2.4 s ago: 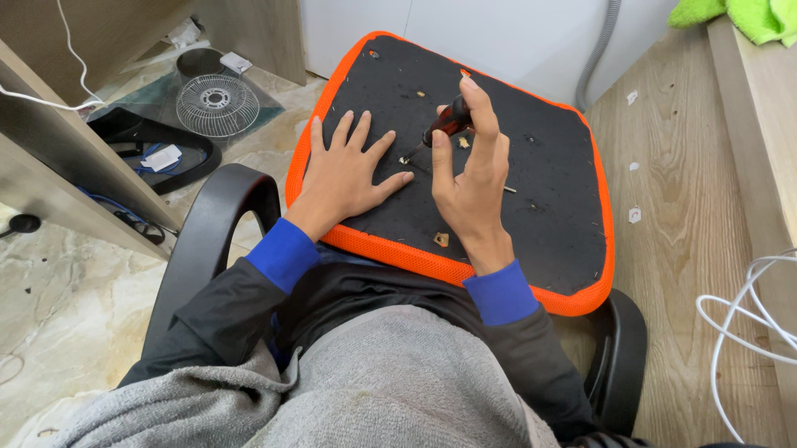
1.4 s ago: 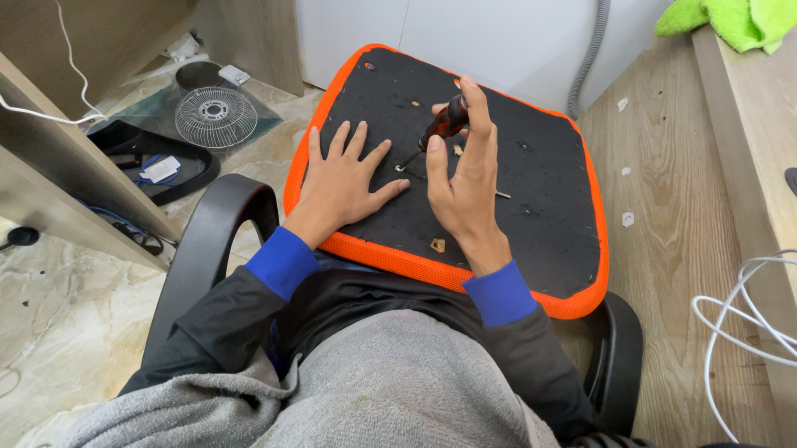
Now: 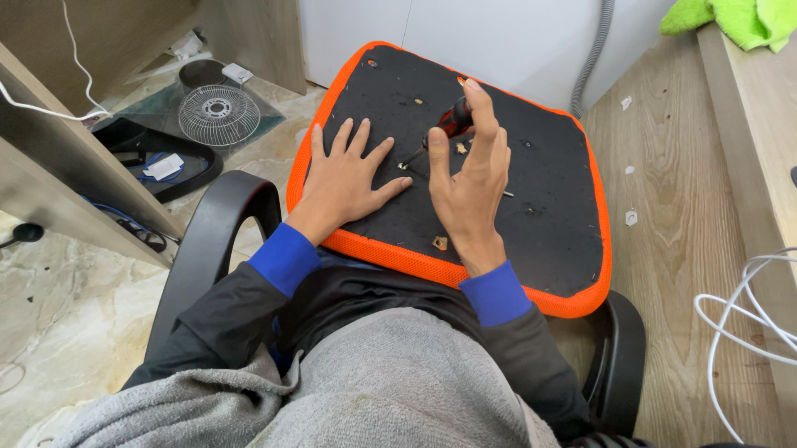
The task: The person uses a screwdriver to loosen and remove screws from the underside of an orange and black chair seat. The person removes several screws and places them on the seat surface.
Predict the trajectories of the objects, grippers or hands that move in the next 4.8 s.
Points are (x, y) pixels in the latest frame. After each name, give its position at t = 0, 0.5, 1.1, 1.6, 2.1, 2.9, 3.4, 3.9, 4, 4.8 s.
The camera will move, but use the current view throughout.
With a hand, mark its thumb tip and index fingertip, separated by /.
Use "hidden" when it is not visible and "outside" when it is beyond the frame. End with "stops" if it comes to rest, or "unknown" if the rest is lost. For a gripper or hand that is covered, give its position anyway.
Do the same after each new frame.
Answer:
left hand: (407, 185)/(388, 140) (408, 184)/(389, 139) (407, 184)/(388, 140) (416, 199)/(389, 139) (415, 200)/(391, 141) (415, 200)/(391, 141) (415, 200)/(391, 140) (415, 199)/(391, 141) (415, 200)/(391, 141) (395, 191)/(394, 147)
right hand: (434, 130)/(470, 87) (451, 136)/(487, 90) (435, 138)/(477, 95) (448, 137)/(487, 92) (454, 135)/(498, 88) (454, 142)/(494, 91) (449, 138)/(494, 92) (454, 130)/(496, 83) (459, 132)/(499, 84) (462, 131)/(504, 85)

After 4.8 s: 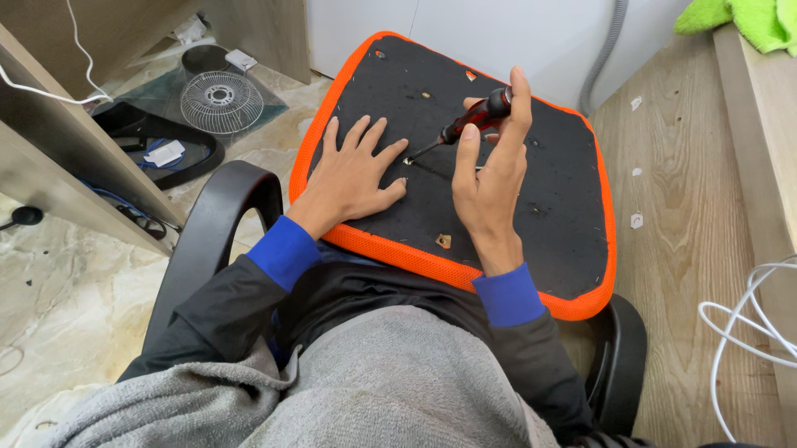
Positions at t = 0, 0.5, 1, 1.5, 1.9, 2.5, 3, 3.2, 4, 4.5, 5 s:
right hand: (472, 128)/(517, 81) (458, 126)/(511, 81) (462, 125)/(511, 81) (466, 130)/(512, 78) (464, 125)/(502, 72) (461, 126)/(508, 79) (463, 133)/(508, 86) (458, 132)/(509, 91) (457, 132)/(509, 88) (456, 131)/(506, 91) (464, 137)/(517, 94)

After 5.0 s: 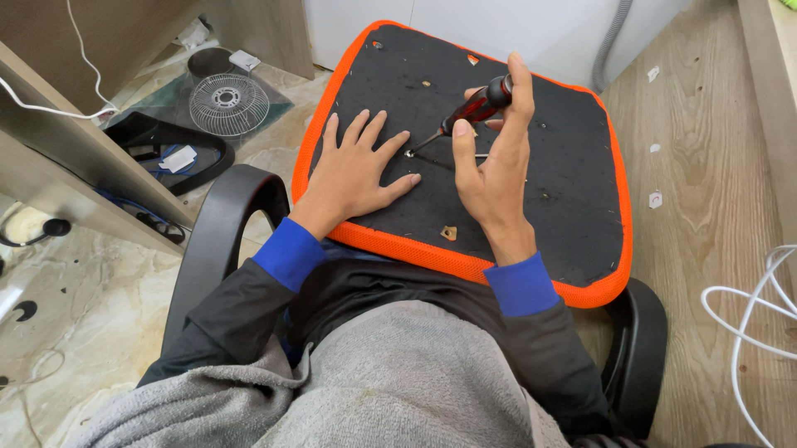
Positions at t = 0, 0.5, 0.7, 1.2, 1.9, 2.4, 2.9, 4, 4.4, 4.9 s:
left hand: (415, 182)/(404, 133) (415, 183)/(412, 144) (415, 183)/(412, 144) (416, 183)/(412, 143) (417, 184)/(414, 143) (416, 184)/(412, 144) (416, 184)/(412, 144) (412, 180)/(402, 152) stops
right hand: (462, 124)/(514, 73) (458, 120)/(502, 68) (451, 117)/(498, 67) (449, 118)/(495, 75) (453, 124)/(502, 78) (452, 123)/(502, 73) (456, 122)/(498, 71) (453, 115)/(503, 60) (458, 113)/(509, 57) (448, 113)/(495, 61)

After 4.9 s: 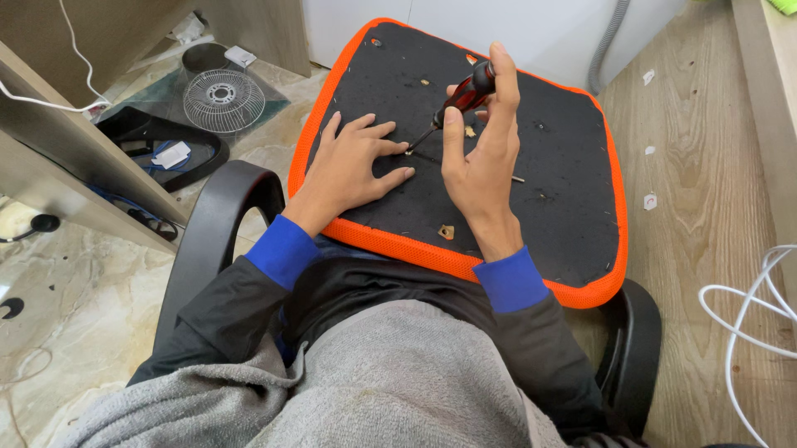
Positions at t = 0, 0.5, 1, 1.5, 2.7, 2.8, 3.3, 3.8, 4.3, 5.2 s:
left hand: (408, 177)/(400, 150) (409, 177)/(401, 148) (408, 177)/(401, 150) (408, 176)/(402, 148) (411, 176)/(395, 132) (411, 176)/(395, 131) (412, 176)/(397, 133) (411, 176)/(396, 133) (411, 177)/(396, 134) (409, 176)/(404, 143)

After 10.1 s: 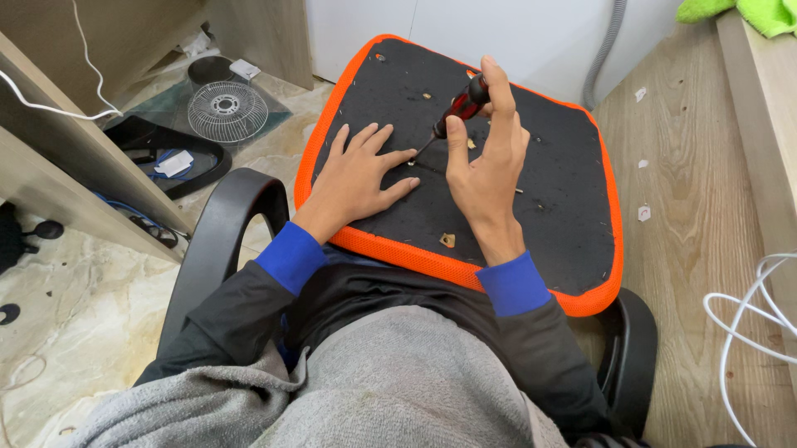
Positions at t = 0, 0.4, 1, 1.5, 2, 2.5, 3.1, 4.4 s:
red and black screwdriver: (456, 112) (459, 111) (467, 110) (462, 115) (464, 115) (467, 116) (462, 117) (479, 186)
right hand: (450, 117)/(490, 65) (454, 116)/(493, 62) (458, 114)/(502, 63) (449, 117)/(498, 71) (460, 121)/(507, 71) (461, 122)/(513, 76) (452, 123)/(498, 75) (479, 154)/(499, 142)

